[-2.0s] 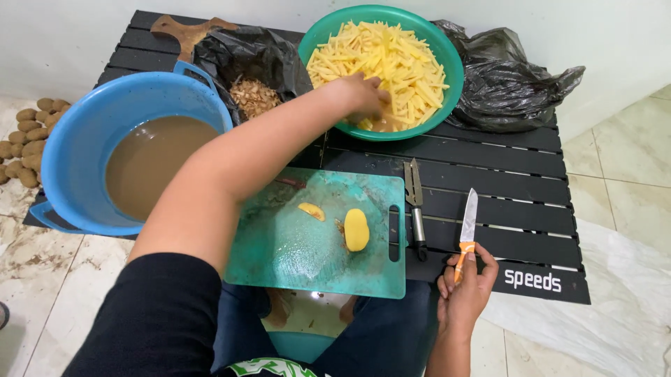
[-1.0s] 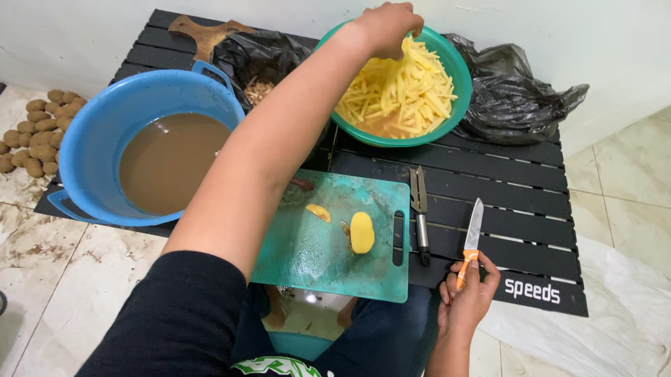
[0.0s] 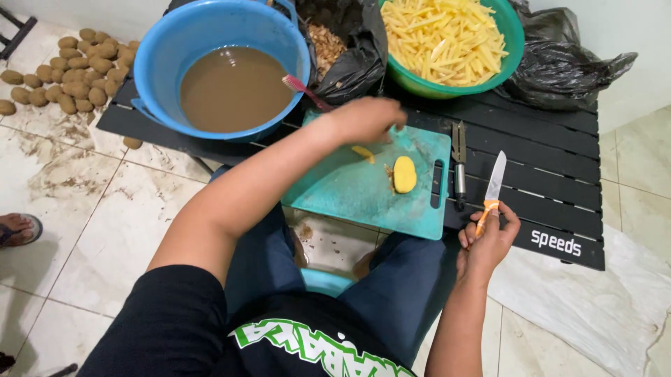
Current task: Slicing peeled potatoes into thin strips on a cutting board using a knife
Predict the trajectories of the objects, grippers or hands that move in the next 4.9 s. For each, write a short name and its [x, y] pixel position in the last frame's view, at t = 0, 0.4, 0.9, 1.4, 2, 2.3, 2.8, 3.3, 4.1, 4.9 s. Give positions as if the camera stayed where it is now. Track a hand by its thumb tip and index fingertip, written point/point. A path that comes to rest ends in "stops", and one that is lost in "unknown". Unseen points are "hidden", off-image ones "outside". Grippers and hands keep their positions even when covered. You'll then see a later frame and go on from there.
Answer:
orange-handled knife: [492, 194] [462, 196] [375, 217] [345, 222] [346, 219] [349, 217] [349, 218] [351, 219] stops
small peeled potato slice: [364, 153] [364, 162] [351, 191] stops
left hand: [388, 141]/[396, 128] [361, 164]/[360, 156] [340, 203]/[337, 193] [340, 199]/[336, 193] stops
right hand: [496, 212]/[503, 205] [467, 216]/[474, 207] [379, 237]/[383, 223] [348, 244]/[351, 228] [342, 243]/[348, 229] [344, 241]/[350, 228] [345, 242]/[350, 229] [345, 242]/[350, 231] [346, 234]/[351, 222] [349, 236]/[355, 224]

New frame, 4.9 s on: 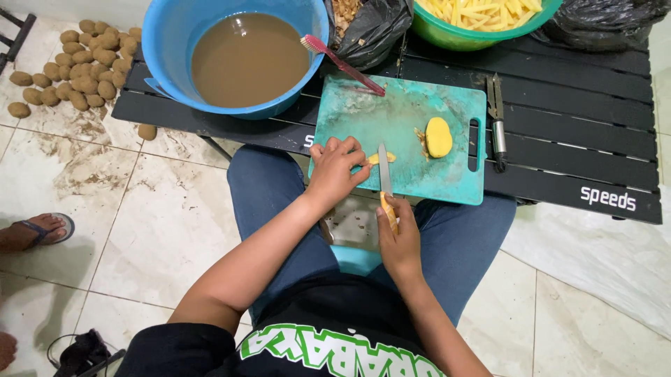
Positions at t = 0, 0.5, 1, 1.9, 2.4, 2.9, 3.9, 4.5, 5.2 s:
orange-handled knife: [386, 187] [423, 179] [404, 184] [400, 183] [397, 183] [395, 182] [384, 186] [385, 181] [398, 201]
left hand: [368, 170]/[361, 169] [368, 169]/[365, 161] [377, 167]/[377, 159] [379, 166]/[379, 159] [381, 166]/[379, 159] [382, 165]/[379, 160] [377, 168]/[374, 164] [375, 168]/[375, 164] [372, 164]/[371, 159]
right hand: [381, 207]/[385, 195] [431, 201]/[430, 190] [419, 204]/[417, 195] [413, 202]/[409, 194] [409, 203]/[405, 195] [405, 200]/[401, 194] [384, 211]/[384, 197] [383, 203]/[383, 191] [409, 227]/[406, 211]

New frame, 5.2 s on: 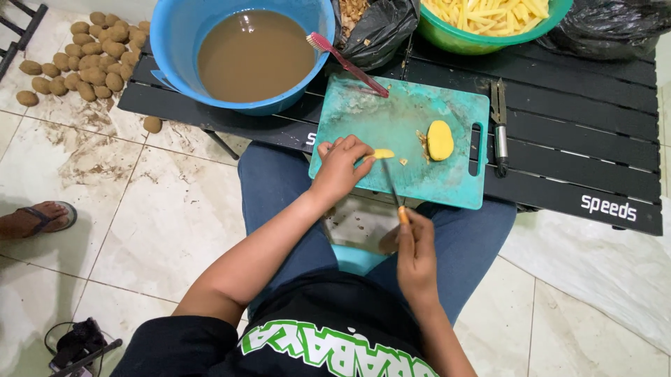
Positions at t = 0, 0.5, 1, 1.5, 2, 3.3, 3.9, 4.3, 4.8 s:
orange-handled knife: [397, 201] [410, 201] [425, 194] [440, 210] [414, 192] [419, 201] [393, 174] [397, 167] [395, 168]
small peeled potato slice: [382, 154] [376, 147] [373, 148] [368, 166] [372, 163] [377, 158] stops
right hand: [407, 227]/[405, 211] [425, 227]/[421, 212] [439, 215]/[435, 203] [460, 227]/[456, 219] [429, 212]/[429, 200] [429, 218]/[424, 203] [398, 187]/[395, 173] [404, 183]/[399, 169] [402, 182]/[398, 168]

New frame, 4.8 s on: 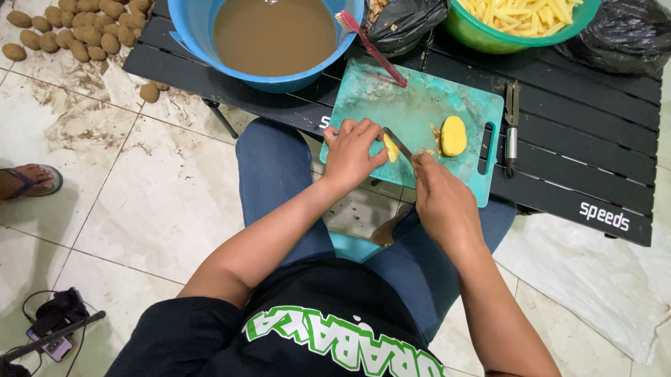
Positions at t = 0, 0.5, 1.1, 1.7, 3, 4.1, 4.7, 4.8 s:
orange-handled knife: [411, 158] [411, 164] [431, 196] [431, 179] [462, 197] [508, 190] [454, 179] [464, 174]
small peeled potato slice: [390, 148] [390, 149] [390, 148] [389, 148] outside hidden hidden hidden
large peeled potato piece: [453, 136] [453, 136] [453, 136] [453, 136] [453, 136] hidden [405, 94] [395, 99]
left hand: [385, 152]/[377, 143] [385, 151]/[377, 143] [383, 151]/[377, 142] [378, 150]/[382, 146] outside [472, 148]/[473, 126] [408, 79]/[415, 67] [397, 85]/[406, 73]
right hand: [417, 173]/[413, 159] [415, 179]/[411, 164] [441, 215]/[435, 200] [448, 189]/[443, 180] [480, 212]/[473, 203] [520, 210]/[517, 199] [463, 198]/[468, 187] [473, 194]/[478, 183]

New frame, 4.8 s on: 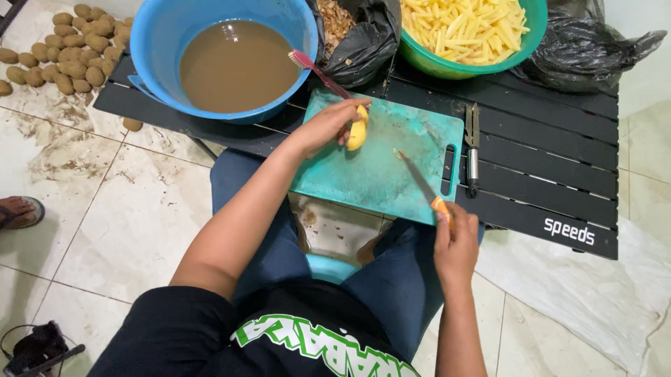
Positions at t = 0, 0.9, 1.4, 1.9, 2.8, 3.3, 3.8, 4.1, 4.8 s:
orange-handled knife: [431, 197] [414, 197] [426, 195] [407, 210] [396, 192] [390, 162] [386, 158] [383, 161] [401, 207]
large peeled potato piece: [358, 129] [339, 152] [330, 154] [331, 152] [356, 162] [365, 161] stops
left hand: [359, 115]/[370, 103] [334, 140]/[346, 119] [329, 140]/[342, 125] [327, 140]/[341, 124] [355, 185]/[357, 148] [369, 179]/[360, 149] stops
right hand: [440, 216]/[445, 205] [420, 218]/[427, 207] [429, 219]/[437, 209] [408, 236]/[415, 217] [399, 209]/[405, 196] [393, 172]/[392, 163] [389, 164]/[386, 159] [387, 169]/[385, 165] [406, 219]/[402, 210]

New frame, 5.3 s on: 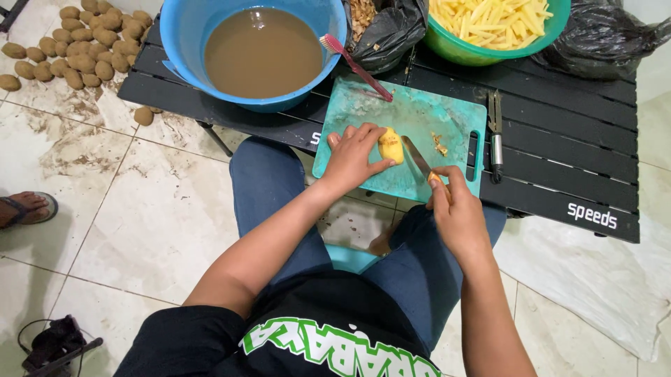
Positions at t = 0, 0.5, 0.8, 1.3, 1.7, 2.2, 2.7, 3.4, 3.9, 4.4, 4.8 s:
orange-handled knife: [428, 172] [432, 170] [413, 158] [413, 139] [412, 152] [421, 168] [432, 192] [412, 158] [415, 153] [408, 159] [409, 159]
right hand: [434, 184]/[432, 173] [442, 182]/[438, 170] [419, 174]/[417, 160] [417, 142]/[411, 140] [417, 160]/[411, 158] [425, 175]/[419, 170] [440, 202]/[435, 190] [415, 174]/[414, 162] [420, 170]/[422, 165] [411, 173]/[416, 180] [410, 172]/[414, 187]

